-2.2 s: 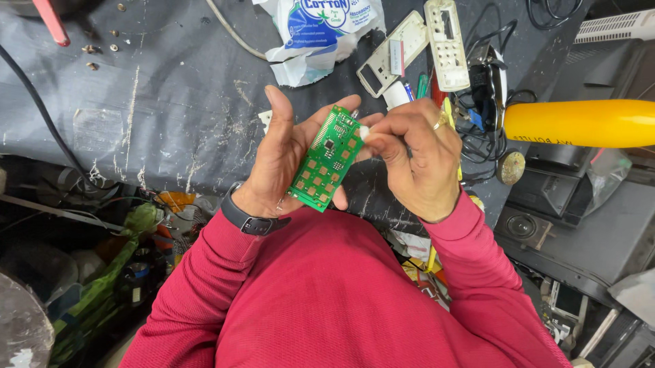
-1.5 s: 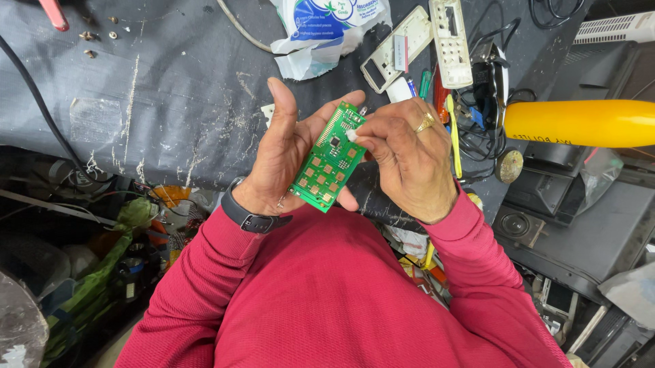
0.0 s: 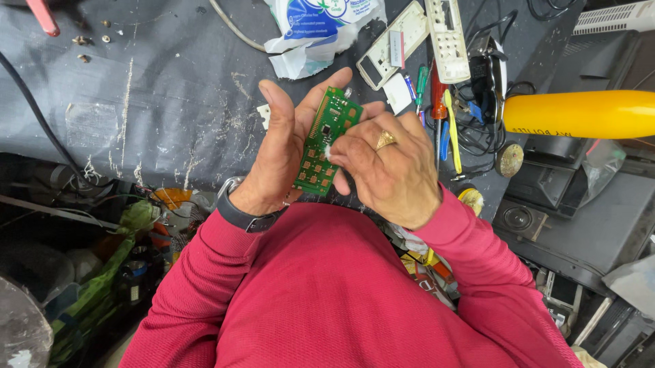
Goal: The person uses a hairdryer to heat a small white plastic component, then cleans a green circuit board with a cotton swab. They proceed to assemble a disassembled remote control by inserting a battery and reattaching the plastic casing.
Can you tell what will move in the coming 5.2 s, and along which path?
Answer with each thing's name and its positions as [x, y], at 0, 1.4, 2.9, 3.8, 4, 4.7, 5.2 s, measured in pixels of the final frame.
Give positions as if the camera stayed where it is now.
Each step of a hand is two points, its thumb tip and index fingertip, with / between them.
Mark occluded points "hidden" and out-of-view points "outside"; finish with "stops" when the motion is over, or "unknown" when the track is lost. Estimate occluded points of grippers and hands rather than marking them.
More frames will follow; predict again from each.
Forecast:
green circuit board: [326, 142] [212, 93] [206, 96] stops
small white cotton wad: [329, 152] [399, 155] [325, 129] [345, 129] [359, 125] [317, 142] [321, 148]
square rubber keypad with red button: hidden [287, 132] [287, 132] [317, 136] [315, 131] [304, 135] [308, 133]
left hand: [258, 86]/[346, 70] [227, 87]/[204, 61] [297, 156]/[255, 120] [314, 146]/[321, 135] [312, 140]/[315, 133] [307, 144]/[302, 137] [306, 142]/[304, 135]
right hand: [346, 146]/[349, 138] [410, 156]/[405, 147] [327, 130]/[339, 114] [342, 135]/[348, 114] [357, 133]/[364, 121] [322, 143]/[326, 139] [327, 146]/[333, 144]

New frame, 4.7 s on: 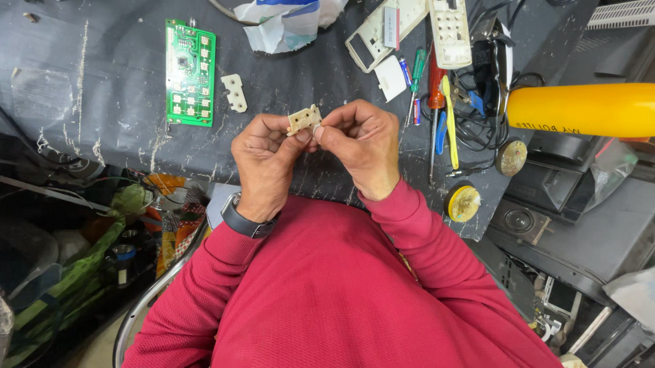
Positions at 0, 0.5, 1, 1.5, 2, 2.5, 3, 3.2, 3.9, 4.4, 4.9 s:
small white cotton wad: [316, 128] [320, 134] [322, 133] [325, 131] [334, 129] [344, 126] [342, 117] [339, 127] [363, 122] [370, 134] [384, 150]
square rubber keypad with red button: [304, 121] [309, 119] [313, 114] [302, 113] [327, 120] [326, 134] [327, 135] [332, 139] [335, 142] [342, 142] [356, 126]
left hand: [305, 130]/[301, 122] [304, 128]/[302, 120] [307, 127]/[301, 117] [302, 123]/[300, 115] [326, 131]/[320, 113] [329, 131]/[331, 119] [329, 131]/[331, 125] [334, 135]/[336, 128] [333, 138]/[336, 125] [318, 145]/[338, 94] [349, 130]/[352, 110]
right hand: [322, 129]/[326, 125] [327, 133]/[334, 131] [327, 131]/[329, 126] [330, 129]/[337, 127] [347, 125]/[341, 117] [351, 128]/[356, 110] [350, 119]/[374, 115] [352, 124]/[377, 116] [366, 124]/[391, 113] [379, 143]/[387, 130] [400, 137]/[404, 133]

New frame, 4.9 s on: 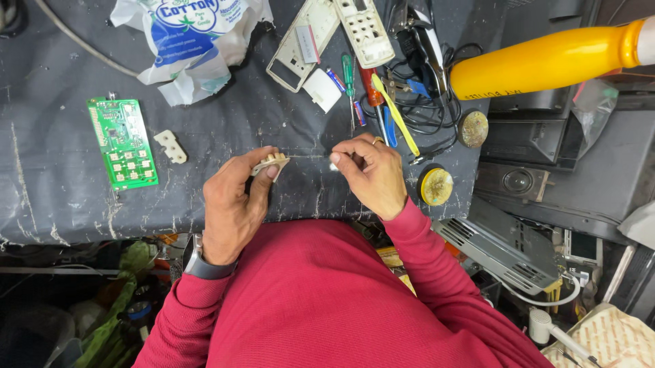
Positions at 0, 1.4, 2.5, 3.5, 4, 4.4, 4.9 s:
small white cotton wad: [334, 165] [354, 152] stops
narrow rubber button strip: [170, 146] [170, 146] [170, 146] [206, 119] [278, 160] [277, 160] [257, 149]
white remote front casing with button holes: [363, 26] [222, 180] [304, 276] [187, 216] [220, 183] [228, 183] [231, 180]
left hand: [273, 165]/[270, 147] [219, 186]/[217, 180] [273, 316]/[259, 244] [139, 229]/[150, 195] [134, 195]/[197, 164] [141, 196]/[207, 162] [141, 198]/[206, 159]
right hand: [335, 154]/[337, 149] [292, 182]/[301, 148] [313, 152]/[322, 129] [171, 144]/[175, 127] [266, 167]/[262, 153] [267, 168]/[264, 152] [240, 164]/[212, 137]

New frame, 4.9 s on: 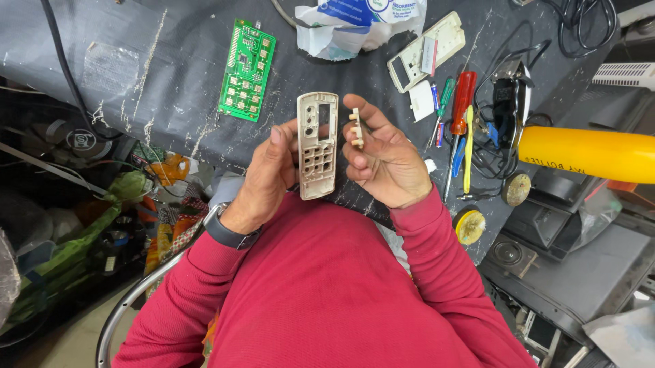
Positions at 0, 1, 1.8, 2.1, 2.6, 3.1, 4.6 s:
narrow rubber button strip: [356, 128] [332, 120] [320, 122] [315, 122] [317, 125] [314, 122] [313, 128]
white remote front casing with button holes: [317, 145] [312, 144] [313, 155] [314, 148] [315, 150] [314, 149] [321, 161]
left hand: [272, 129]/[319, 117] [267, 127]/[319, 114] [266, 120]/[327, 120] [262, 118]/[322, 118] [268, 121]/[325, 119] [267, 123]/[323, 114] [308, 134]/[321, 132]
right hand: [367, 136]/[348, 101] [342, 121]/[339, 104] [315, 124]/[296, 109] [342, 109]/[340, 95] [327, 113]/[331, 110] [323, 126]/[325, 104] [341, 140]/[345, 114]

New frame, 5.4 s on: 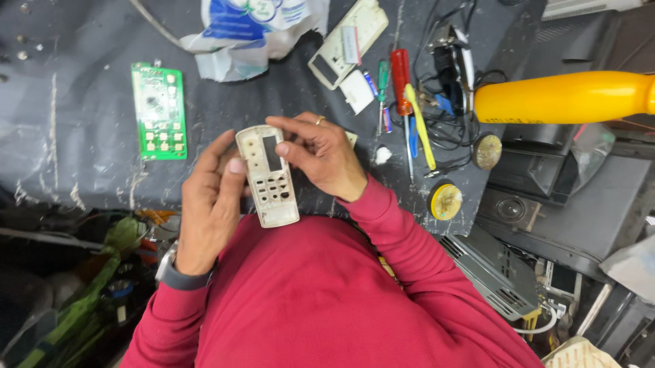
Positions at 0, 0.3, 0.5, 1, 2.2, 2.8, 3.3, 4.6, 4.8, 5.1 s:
small white cotton wad: [383, 155] [383, 155] [383, 155] [383, 155] hidden [394, 151] [319, 126] [313, 136] [332, 169] [351, 146]
narrow rubber button strip: [253, 155] [264, 139] stops
white remote front casing with button holes: [267, 176] [283, 157] stops
small LCD panel with pink edge: [350, 45] [350, 45] [350, 45] [347, 33] [313, 141] [322, 149] hidden [320, 129] [321, 138] [320, 145]
left hand: [238, 161]/[237, 134] [248, 152]/[229, 124] [246, 156]/[223, 127] [246, 154]/[219, 122] [288, 123]/[330, 122] [293, 136]/[332, 124] [271, 135]/[324, 109] [255, 122]/[328, 107] [253, 121]/[325, 106] [299, 133]/[328, 116]
right hand: [277, 148]/[269, 122] [304, 123]/[302, 100] [345, 57]/[365, 44] [334, 47]/[358, 51] [331, 150]/[338, 141] [393, 156]/[399, 149] [323, 137]/[325, 127] [337, 151]/[321, 137] [353, 172]/[334, 163] [365, 154]/[366, 145]

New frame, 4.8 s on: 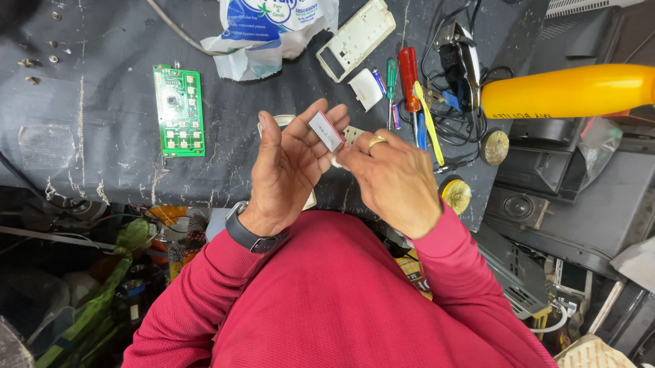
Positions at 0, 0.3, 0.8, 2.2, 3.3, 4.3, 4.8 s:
small white cotton wad: [337, 162] [355, 137] hidden [321, 103] [335, 166] [374, 107] [347, 97]
small LCD panel with pink edge: [325, 131] [325, 138] [324, 144] [331, 151] [316, 146] [342, 120] [340, 128]
left hand: [258, 114]/[329, 100] [302, 125]/[331, 110] [320, 136]/[333, 119] [325, 146]/[341, 125] [306, 135]/[316, 127] [336, 108]/[346, 102] [337, 116]/[345, 105]
right hand: [357, 163]/[338, 155] [368, 144]/[368, 135] [335, 136]/[327, 122] [337, 109]/[336, 100] [342, 164]/[339, 157] [380, 109]/[380, 103] [356, 94]/[355, 88]

